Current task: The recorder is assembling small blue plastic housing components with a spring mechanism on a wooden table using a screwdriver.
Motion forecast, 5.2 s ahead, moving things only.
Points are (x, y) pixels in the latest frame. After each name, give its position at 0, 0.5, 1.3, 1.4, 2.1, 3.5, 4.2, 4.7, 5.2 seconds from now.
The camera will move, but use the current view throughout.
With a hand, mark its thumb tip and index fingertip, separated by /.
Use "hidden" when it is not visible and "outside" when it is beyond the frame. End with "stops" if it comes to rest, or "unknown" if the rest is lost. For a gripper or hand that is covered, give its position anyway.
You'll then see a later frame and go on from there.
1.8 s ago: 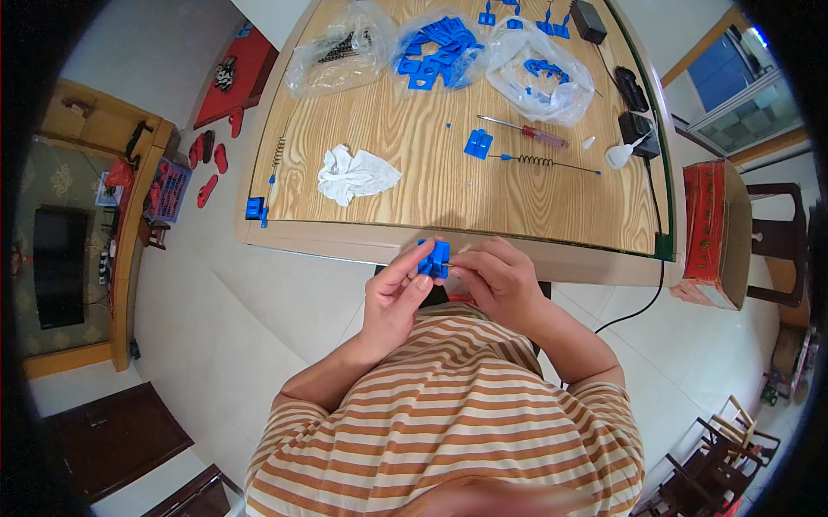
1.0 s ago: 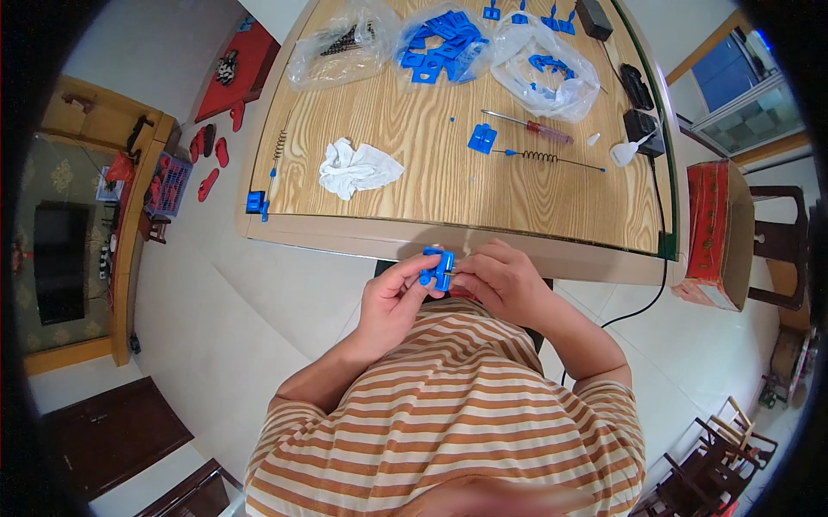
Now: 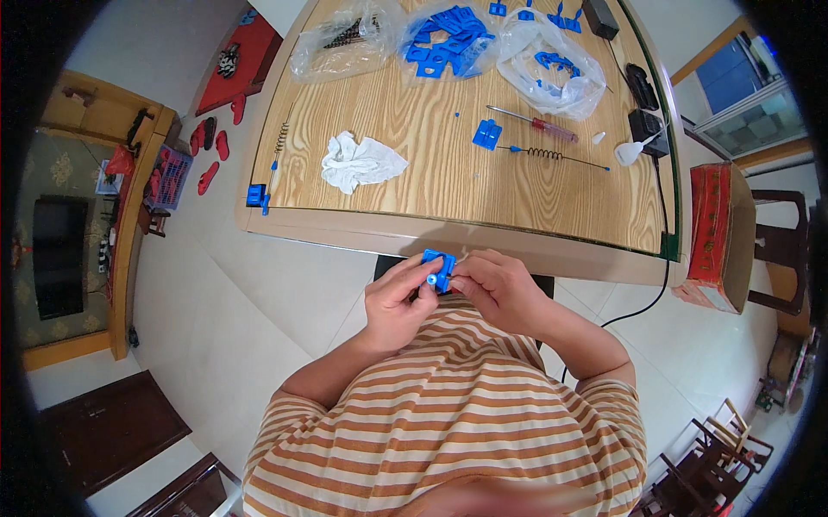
blue plastic housing with stem: (439, 271) (445, 266) (445, 273) (445, 272) (446, 286) (455, 271) (450, 254) (468, 281) (487, 268)
left hand: (430, 283)/(436, 257) (438, 282)/(444, 257) (434, 284)/(442, 268) (433, 283)/(442, 268) (434, 296)/(442, 282) (446, 279)/(453, 260) (446, 263)/(447, 238) (463, 289)/(458, 221) (459, 233)/(461, 216)
right hand: (457, 287)/(458, 279) (463, 277)/(464, 273) (465, 285)/(463, 274) (464, 284)/(463, 273) (457, 296)/(459, 301) (466, 276)/(477, 275) (469, 281)/(464, 257) (483, 289)/(470, 260) (503, 282)/(492, 254)

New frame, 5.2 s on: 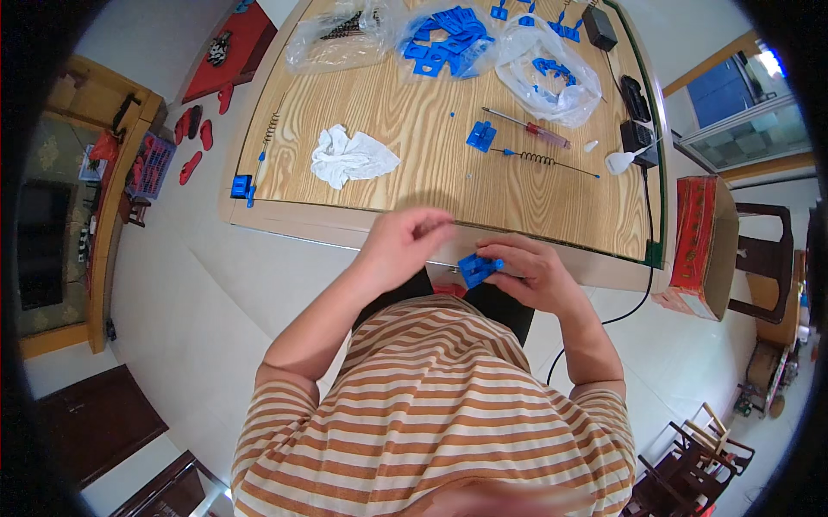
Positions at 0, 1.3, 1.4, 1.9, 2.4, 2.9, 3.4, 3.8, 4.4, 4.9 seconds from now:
blue plastic housing with stem: (476, 269) (488, 264) (488, 260) (479, 225) (480, 222) (470, 220) (462, 209) (462, 203) (452, 189) (441, 186)
red-handled screwdriver: (528, 127) (528, 127) (528, 127) (528, 127) (528, 127) (528, 127) (528, 127) (528, 127) (528, 123) (512, 220)
left hand: (449, 233)/(451, 216) (456, 227)/(459, 219) (462, 227)/(463, 220) (469, 213)/(471, 207) (467, 214)/(472, 205) (482, 229)/(475, 211) (463, 212)/(460, 203) (459, 201)/(456, 197) (443, 186)/(441, 184) (429, 179)/(427, 178)
right hand: (492, 283)/(483, 255) (503, 275)/(496, 249) (502, 271)/(495, 245) (495, 234)/(485, 208) (495, 230)/(486, 205) (491, 229)/(482, 206) (479, 221)/(473, 200) (477, 216)/(470, 193) (540, 130)/(547, 127) (532, 236)/(533, 219)

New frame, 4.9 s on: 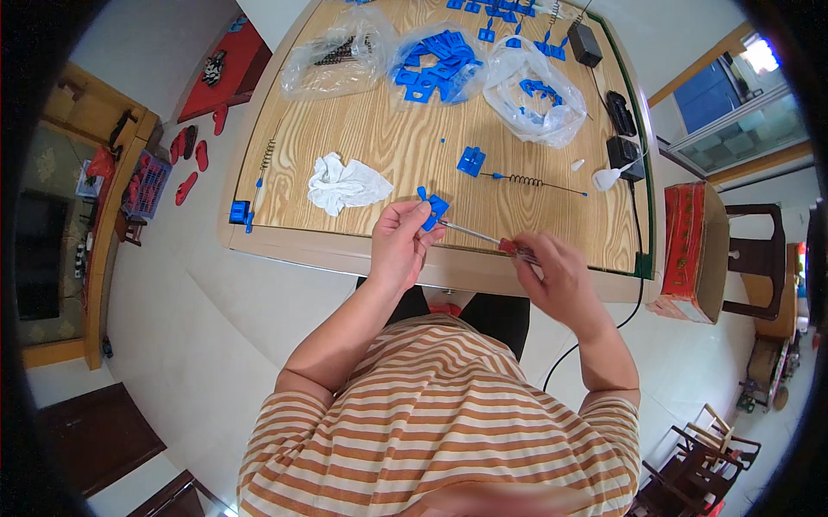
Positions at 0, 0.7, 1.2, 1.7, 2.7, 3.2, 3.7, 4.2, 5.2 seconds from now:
red-handled screwdriver: (502, 243) (495, 249) (496, 250) (489, 253) (486, 241) (486, 232) (480, 233) stops
right hand: (522, 257)/(522, 241) (511, 269)/(509, 246) (512, 271)/(510, 249) (507, 276)/(503, 252) (491, 256)/(496, 239) (493, 246)/(497, 230) (489, 249)/(494, 227) stops

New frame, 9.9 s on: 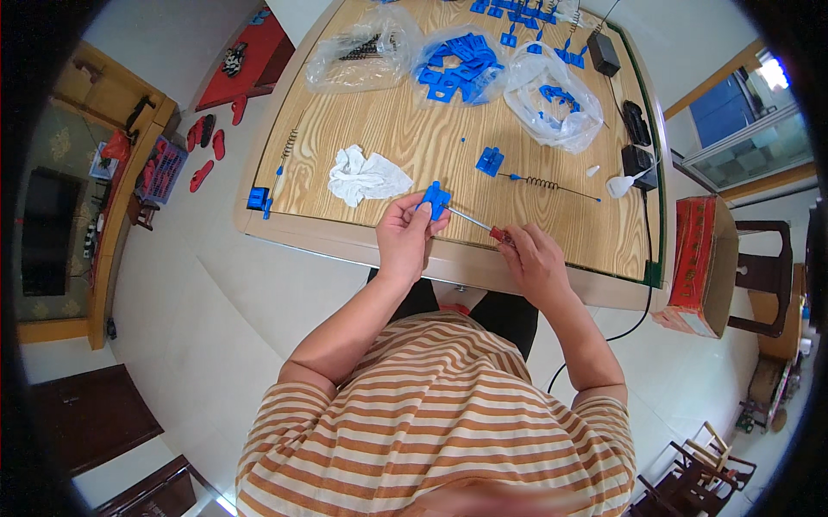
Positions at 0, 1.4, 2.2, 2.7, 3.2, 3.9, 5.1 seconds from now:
blue plastic housing with stem: (436, 200) (438, 207) (433, 200) (430, 192) (431, 193) (468, 213) (475, 235)
red-handled screwdriver: (494, 231) (499, 238) (509, 236) (539, 146) stops
left hand: (426, 203)/(427, 195) (426, 210)/(431, 195) (422, 203)/(425, 189) (421, 195)/(423, 181) (422, 196)/(426, 181) (462, 226)/(451, 188) (469, 244)/(474, 218)
right hand: (502, 248)/(508, 230) (506, 247)/(501, 241) (520, 244)/(514, 243) (543, 153)/(549, 148) (541, 156)/(546, 148) (478, 221)/(482, 197) (487, 246)/(488, 225)

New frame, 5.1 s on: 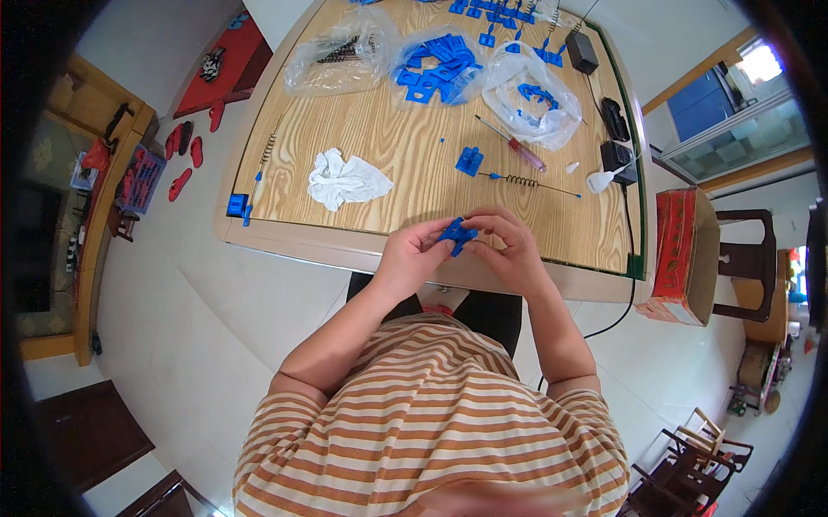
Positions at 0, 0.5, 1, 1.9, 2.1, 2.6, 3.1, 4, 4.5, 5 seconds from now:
left hand: (451, 244)/(455, 218) (445, 247)/(454, 215) (448, 248)/(448, 207) (443, 248)/(439, 207) (447, 250)/(444, 210) (446, 253)/(446, 218) (436, 234)/(452, 227) (432, 230)/(453, 230) (436, 238)/(445, 222) (450, 252)/(451, 213)

